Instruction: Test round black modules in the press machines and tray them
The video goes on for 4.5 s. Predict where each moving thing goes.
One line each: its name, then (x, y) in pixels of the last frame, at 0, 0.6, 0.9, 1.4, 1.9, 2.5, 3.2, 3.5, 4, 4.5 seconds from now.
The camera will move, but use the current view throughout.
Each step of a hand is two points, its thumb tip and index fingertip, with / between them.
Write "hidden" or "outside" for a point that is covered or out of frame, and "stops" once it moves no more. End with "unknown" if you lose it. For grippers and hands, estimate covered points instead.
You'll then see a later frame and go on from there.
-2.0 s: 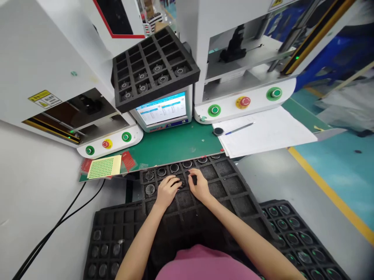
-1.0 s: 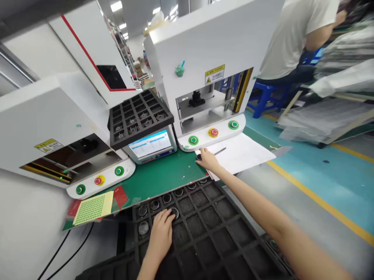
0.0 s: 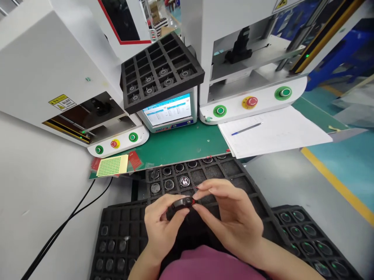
round black module: (181, 205) (186, 206) (187, 205) (187, 204) (180, 199) (150, 189) (125, 186) (147, 98) (164, 58) hidden
left hand: (187, 206)/(189, 202) (187, 209)/(190, 201) (190, 209)/(191, 201) (187, 207)/(190, 201) (181, 201)/(183, 197) (152, 191)/(150, 188) (125, 183)/(132, 180) (148, 96)/(149, 100) (171, 53)/(166, 52) (133, 153)/(139, 149)
right hand: (200, 204)/(208, 193) (201, 204)/(197, 199) (202, 204)/(202, 195) (202, 203)/(196, 201) (195, 196)/(197, 194) (195, 177)/(196, 170) (176, 173)/(172, 172) (181, 171)/(178, 169) (167, 143)/(167, 136) unknown

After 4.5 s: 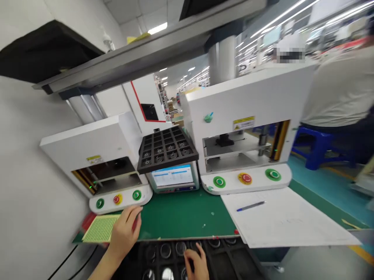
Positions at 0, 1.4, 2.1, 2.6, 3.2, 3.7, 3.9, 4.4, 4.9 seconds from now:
clear protective film: hidden hidden outside (186, 230) (188, 233) stops
left hand: (138, 214)/(143, 211) outside outside outside outside outside outside outside outside

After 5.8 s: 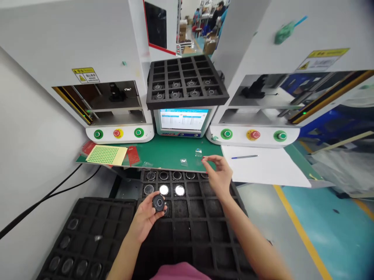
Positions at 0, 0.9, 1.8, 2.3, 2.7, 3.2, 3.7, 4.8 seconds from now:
round black module: (158, 203) (173, 227) (182, 232) (177, 229) (187, 233) (183, 241) (182, 253) (186, 252)
left hand: (156, 210)/(158, 194) (175, 225)/(177, 216) (179, 231)/(185, 230) (176, 227)/(176, 222) (189, 247)/(185, 225) (188, 250)/(179, 224) (188, 263)/(186, 227) (192, 265)/(185, 227)
right hand: (203, 159)/(206, 159) (195, 207)/(201, 206) (186, 234)/(193, 225) (189, 230)/(197, 218) (188, 230)/(193, 215) (188, 233)/(192, 221) (194, 234)/(204, 227) (195, 242)/(203, 227)

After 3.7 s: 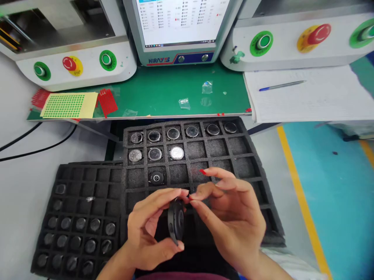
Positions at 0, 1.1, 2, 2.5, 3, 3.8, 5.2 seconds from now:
round black module: (176, 220) (181, 218) (186, 216) (169, 193) (176, 202) (188, 208) (180, 194)
left hand: (186, 250)/(181, 193) (192, 243)/(179, 193) (195, 241)/(190, 200) (161, 183)/(181, 182) (183, 205)/(193, 202) (195, 215)/(203, 205) (186, 192)/(188, 191)
right hand: (195, 199)/(216, 190) (198, 216)/(213, 189) (187, 224)/(193, 187) (199, 191)/(200, 176) (185, 196)/(182, 183) (196, 197)/(196, 189) (205, 177)/(220, 173)

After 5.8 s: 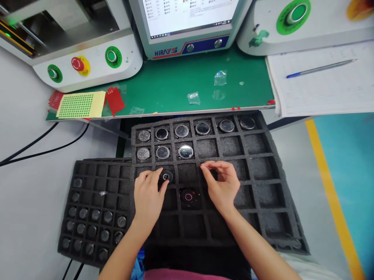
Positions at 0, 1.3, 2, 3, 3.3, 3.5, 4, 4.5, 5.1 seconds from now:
round black module: (166, 177) (190, 203) (191, 200) (190, 196) (190, 195) (189, 202) (177, 197) (179, 202) (189, 206)
left hand: (163, 178)/(162, 169) (196, 226)/(185, 186) (196, 224)/(193, 188) (196, 218)/(197, 191) (194, 218)/(197, 191) (194, 231)/(192, 193) (181, 196)/(190, 198) (189, 204)/(198, 205) (191, 203)/(204, 199)
right hand: (203, 166)/(211, 168) (195, 208)/(198, 178) (198, 210)/(212, 193) (192, 210)/(210, 196) (191, 213)/(208, 193) (188, 217)/(195, 188) (197, 187)/(193, 180) (188, 196)/(181, 191) (192, 194)/(183, 194)

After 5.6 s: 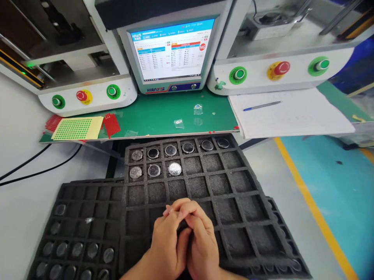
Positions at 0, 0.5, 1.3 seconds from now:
left hand: (183, 229)/(193, 211) (188, 227)/(197, 214) (172, 204)/(183, 213)
right hand: (184, 212)/(178, 223) (188, 214)/(182, 218) (180, 236)/(190, 213)

